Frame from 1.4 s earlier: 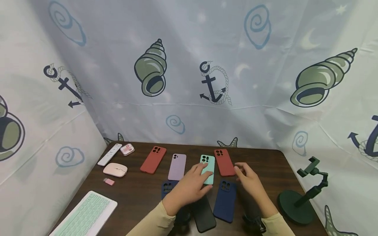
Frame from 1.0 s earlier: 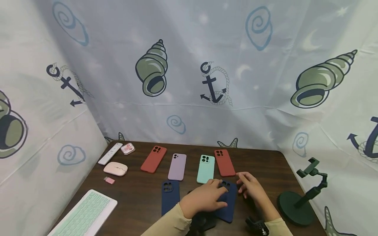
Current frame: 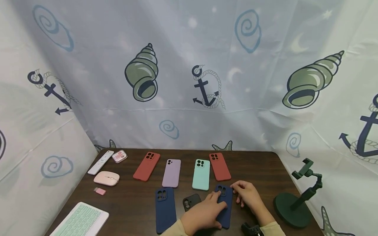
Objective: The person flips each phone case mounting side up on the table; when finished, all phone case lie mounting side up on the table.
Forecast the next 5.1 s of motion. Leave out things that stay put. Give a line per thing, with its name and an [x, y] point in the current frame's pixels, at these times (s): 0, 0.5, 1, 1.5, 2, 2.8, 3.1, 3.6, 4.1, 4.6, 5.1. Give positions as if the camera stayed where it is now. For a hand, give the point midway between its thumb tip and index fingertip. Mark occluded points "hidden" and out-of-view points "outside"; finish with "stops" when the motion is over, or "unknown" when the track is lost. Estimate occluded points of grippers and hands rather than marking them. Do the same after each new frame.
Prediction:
navy blue phone case: [224, 206] [224, 206] [225, 206] [229, 204] [226, 204] [223, 206] [223, 204] [227, 204] [227, 199] stops
left hand: [221, 217] [221, 216] [221, 214] [228, 207] [228, 202] [221, 200] [218, 200] [216, 206] [215, 204] [206, 200] [187, 199]
right hand: [227, 186] [227, 185] [228, 186] [228, 183] [224, 187] [226, 189] [228, 187] [231, 186] [232, 183] [215, 185] [197, 195]

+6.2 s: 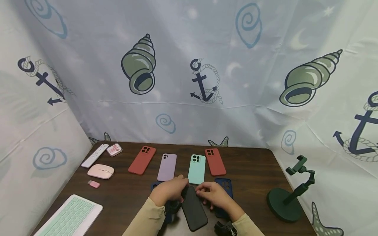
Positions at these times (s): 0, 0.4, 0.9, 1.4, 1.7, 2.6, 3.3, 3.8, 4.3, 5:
black phone case: [194, 208] [194, 208] [196, 206] [194, 205] [193, 207] [189, 207] [187, 205] [191, 203] [195, 202] [195, 200]
left hand: [181, 194] [182, 194] [186, 191] [194, 188] [195, 188] [189, 188] [180, 189] [182, 189] [184, 189] [176, 181]
right hand: [191, 191] [192, 191] [194, 186] [193, 184] [193, 185] [191, 190] [193, 189] [195, 186] [195, 185] [188, 183]

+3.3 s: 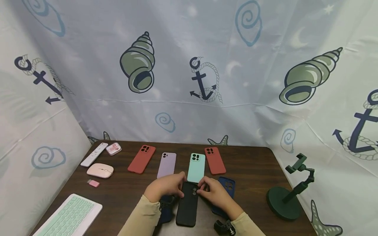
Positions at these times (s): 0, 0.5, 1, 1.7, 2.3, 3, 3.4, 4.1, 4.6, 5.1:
black phone case: [187, 204] [192, 202] [197, 201] [199, 193] stops
navy blue phone case: [166, 210] [166, 210] [166, 210] [166, 210] [166, 210] [163, 200] [162, 200] [161, 202] stops
left hand: [180, 188] [182, 188] [184, 188] [176, 180] [150, 186] [149, 190] [149, 190] [149, 189] [150, 189] [152, 186]
right hand: [193, 188] [195, 185] [195, 184] [188, 182] [168, 187] [164, 189] [164, 189] [163, 188] [160, 189] [157, 190]

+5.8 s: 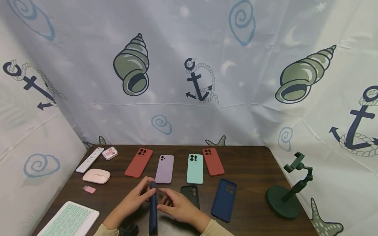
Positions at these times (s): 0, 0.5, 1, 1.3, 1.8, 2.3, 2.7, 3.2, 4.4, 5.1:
left hand: [150, 186] [147, 186] [147, 189] [148, 192] [148, 190] [138, 166] [135, 164] stops
right hand: [153, 197] [155, 204] [158, 203] [159, 202] [158, 201] [149, 183] [140, 164] stops

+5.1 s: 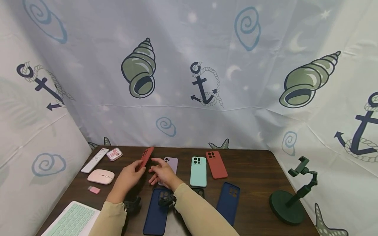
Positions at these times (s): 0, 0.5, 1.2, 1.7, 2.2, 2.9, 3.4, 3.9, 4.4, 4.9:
left hand: [139, 164] [137, 160] [135, 165] [136, 170] [143, 162] [161, 170] [162, 172] [163, 173] stops
right hand: [146, 163] [146, 167] [145, 167] [145, 167] [149, 162] [172, 167] stops

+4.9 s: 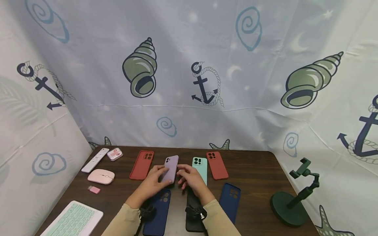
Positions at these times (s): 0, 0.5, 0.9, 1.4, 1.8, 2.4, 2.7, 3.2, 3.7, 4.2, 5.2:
left hand: [166, 174] [168, 171] [168, 170] [164, 168] [160, 168] [158, 172] [158, 173] [161, 171] [185, 170] [192, 174] [192, 176]
right hand: [173, 168] [171, 168] [171, 168] [170, 173] [169, 174] [169, 174] [169, 174] [174, 167] [200, 167] [204, 171] [204, 172]

